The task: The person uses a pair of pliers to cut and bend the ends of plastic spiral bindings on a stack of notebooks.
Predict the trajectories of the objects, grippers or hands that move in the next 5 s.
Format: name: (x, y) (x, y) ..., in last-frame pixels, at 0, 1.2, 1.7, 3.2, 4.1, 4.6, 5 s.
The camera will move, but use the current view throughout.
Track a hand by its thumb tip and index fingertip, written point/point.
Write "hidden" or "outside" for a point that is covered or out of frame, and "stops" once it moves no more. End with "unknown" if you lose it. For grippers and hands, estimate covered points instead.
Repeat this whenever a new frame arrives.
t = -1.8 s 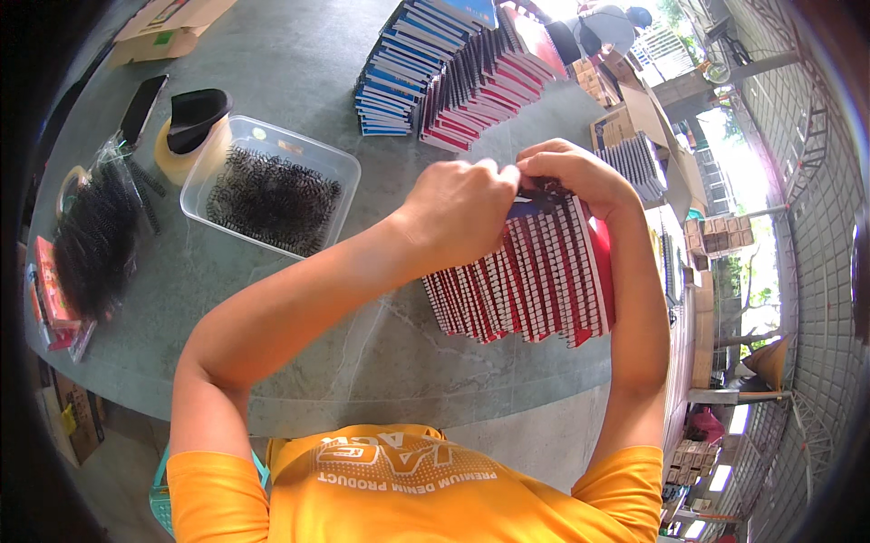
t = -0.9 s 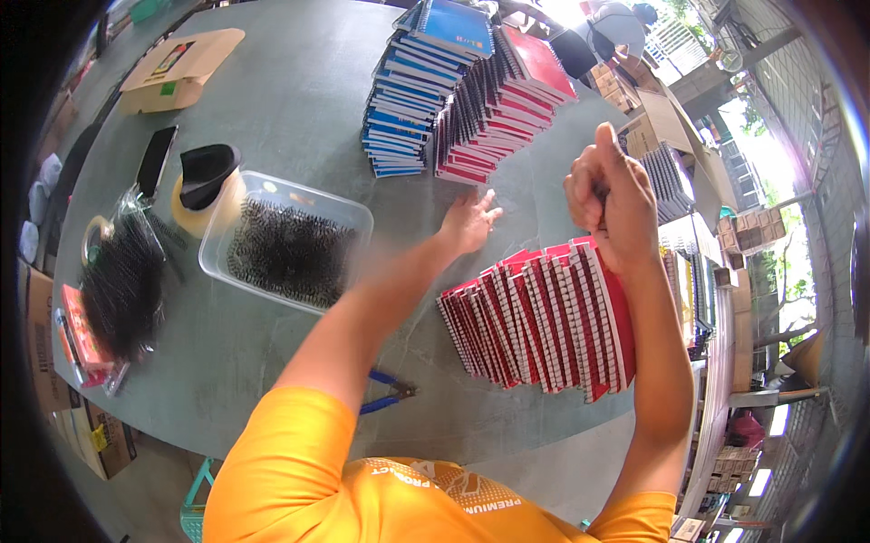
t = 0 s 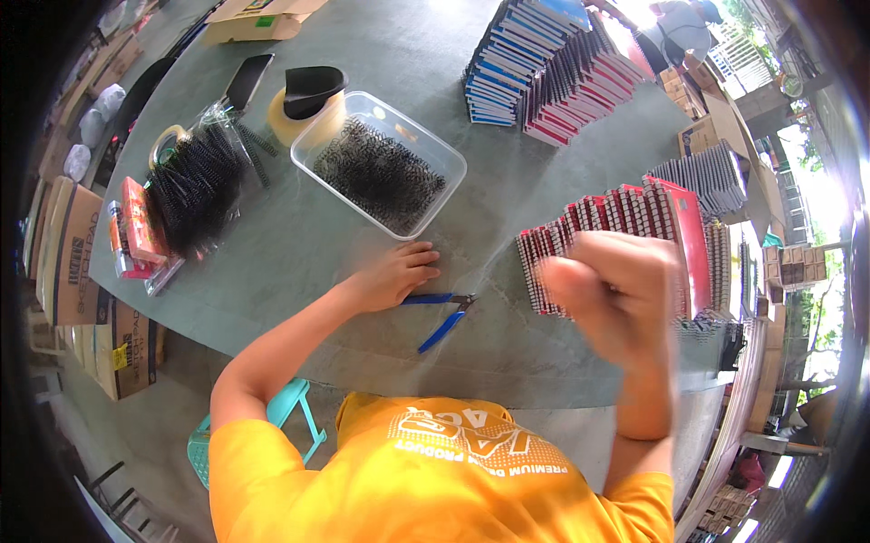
blue-handled pliers: (449, 310) (449, 310) (449, 310) (506, 266) stops
left hand: (422, 285)/(440, 272) (428, 253)/(425, 222) (475, 364)/(459, 308) (505, 258)/(507, 274) (492, 254)/(507, 271) (495, 255)/(512, 271) (496, 254)/(516, 270)
right hand: (536, 255)/(595, 287) (671, 321)/(691, 266) (679, 206)/(677, 173) (664, 199)/(653, 188) stops

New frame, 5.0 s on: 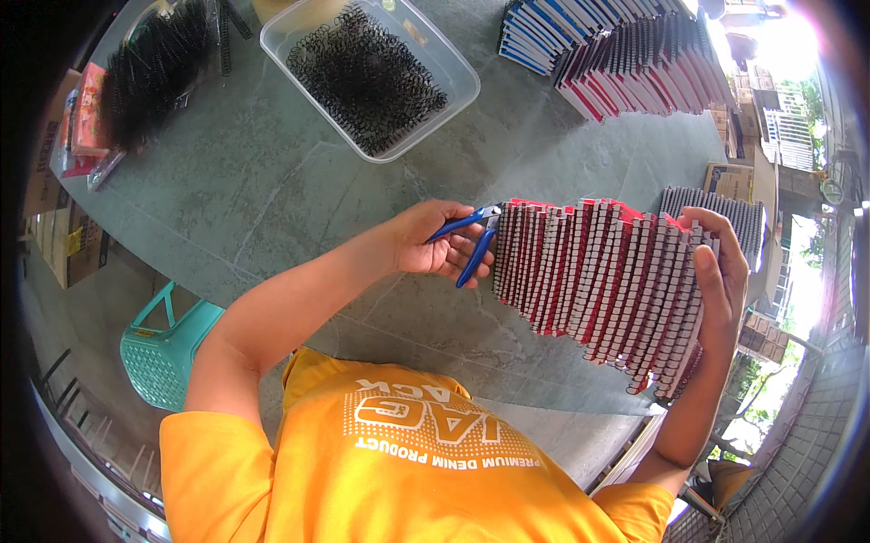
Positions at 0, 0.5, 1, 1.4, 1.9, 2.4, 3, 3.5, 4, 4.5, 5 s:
blue-handled pliers: (473, 235) (486, 222) (463, 247) (467, 244) (456, 241) (470, 228) (455, 239) (455, 239) (468, 224) (458, 240) (456, 241)
left hand: (467, 211)/(485, 237) (492, 232)/(473, 232) (483, 225)/(484, 245) (481, 219)/(484, 241) (483, 224)/(484, 247) (494, 240)/(480, 238) (493, 219)/(494, 243) (489, 216)/(494, 240) (498, 231)/(490, 243) (486, 217)/(496, 240) (499, 232)/(490, 248)

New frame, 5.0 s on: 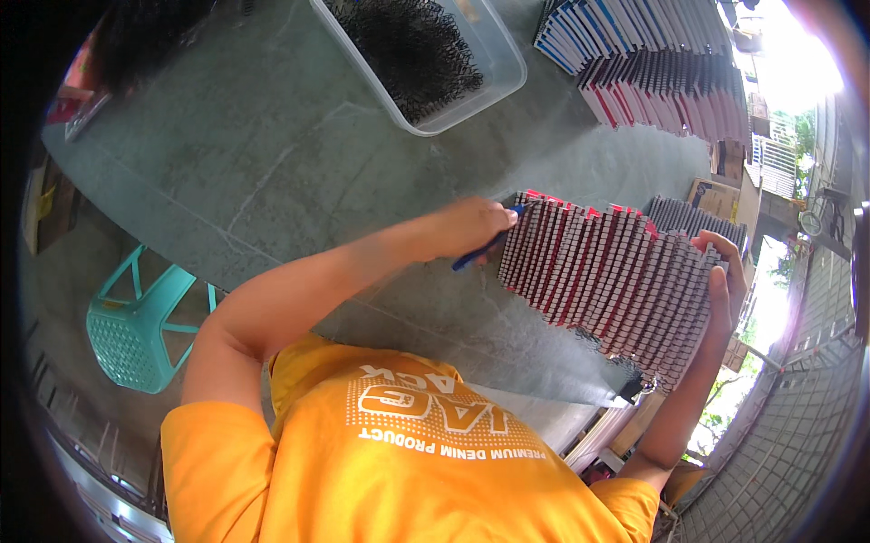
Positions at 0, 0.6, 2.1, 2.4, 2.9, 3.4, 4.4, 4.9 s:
blue-handled pliers: (498, 231) (515, 218) (528, 234) (526, 237) (539, 215) (536, 239) stops
left hand: (514, 222)/(499, 236) (513, 223)/(500, 233) (536, 212)/(530, 242) (531, 208)/(529, 239) (539, 216)/(522, 222) (544, 219)/(534, 242) (551, 228)/(534, 258) (552, 229)/(538, 251)

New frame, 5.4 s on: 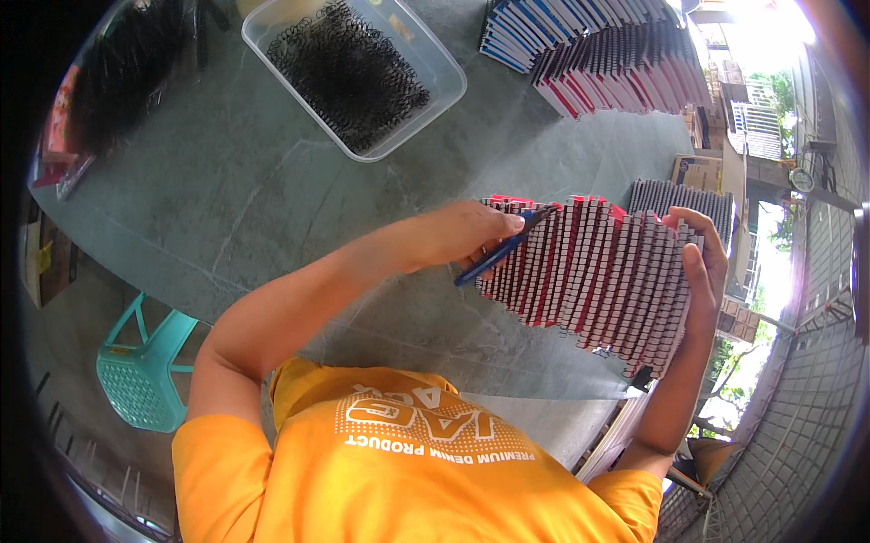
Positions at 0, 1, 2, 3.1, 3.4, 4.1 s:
blue-handled pliers: (510, 238) (541, 216) (547, 232) (566, 244) (567, 252) (566, 244)
left hand: (518, 220)/(511, 246) (548, 227)/(511, 214) (566, 209)/(544, 237) (572, 213)/(567, 264) (576, 217)/(568, 271) (578, 209)/(568, 254)
right hand: (694, 244)/(674, 213) (682, 243)/(668, 216) (679, 242)/(667, 217) (676, 242)/(666, 215) (675, 243)/(666, 215) (670, 245)/(665, 216)

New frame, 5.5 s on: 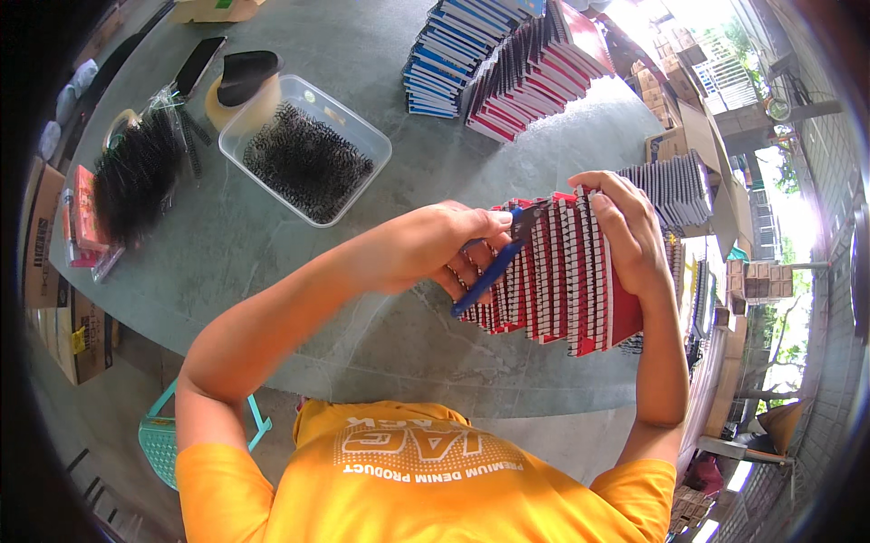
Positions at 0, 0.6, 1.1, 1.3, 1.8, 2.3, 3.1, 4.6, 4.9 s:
blue-handled pliers: (504, 246) (515, 257) (517, 233) (523, 232) (512, 226) (532, 220) (456, 238) (373, 285) (373, 285)
stack of red spiral notebooks: (551, 271) (551, 271) (551, 271) (551, 271) (551, 271) (551, 271) (547, 261) (494, 227) (515, 232)
left hand: (508, 219)/(505, 261) (510, 223)/(519, 277) (516, 198)/(525, 250) (520, 192)/(534, 253) (523, 214)/(513, 236) (536, 227)/(512, 222) (459, 253)/(450, 232) (403, 234)/(416, 235) (441, 288)/(445, 276)
right hand: (601, 202)/(583, 186) (599, 202)/(582, 186) (610, 203)/(589, 190) (604, 206)/(595, 202) (605, 203)/(593, 198) (606, 203)/(589, 191) (600, 194)/(588, 182) (510, 289)/(491, 268) (538, 268)/(518, 252)

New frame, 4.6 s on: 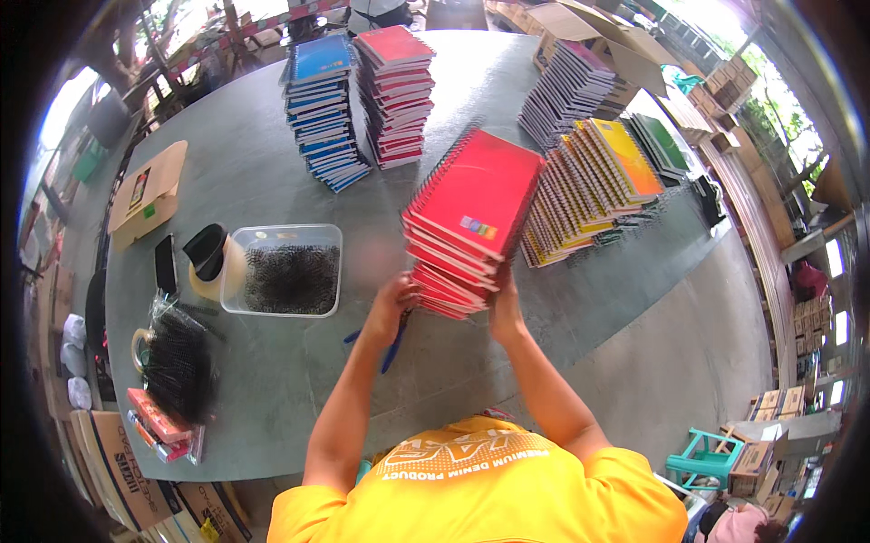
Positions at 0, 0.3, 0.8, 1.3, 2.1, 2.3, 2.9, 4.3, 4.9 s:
stack of red spiral notebooks: (466, 224) (487, 215) (506, 208) (509, 217) (502, 210) (504, 214) (503, 216) (510, 212) (499, 215)
left hand: (398, 280)/(411, 273) (452, 298)/(452, 288) (447, 161)/(425, 140) (456, 251)/(423, 233) (427, 123)/(451, 134) (431, 149)/(453, 173) (381, 190)/(417, 194) (400, 199)/(423, 205) (434, 188)/(412, 168)
right hand: (505, 261)/(483, 256) (521, 229)/(499, 228) (544, 162)/(514, 155) (552, 224)/(522, 211) (568, 262)/(551, 234) (531, 267)/(551, 242) (586, 249)/(564, 221) (553, 222)/(525, 213) (582, 155)/(553, 150)

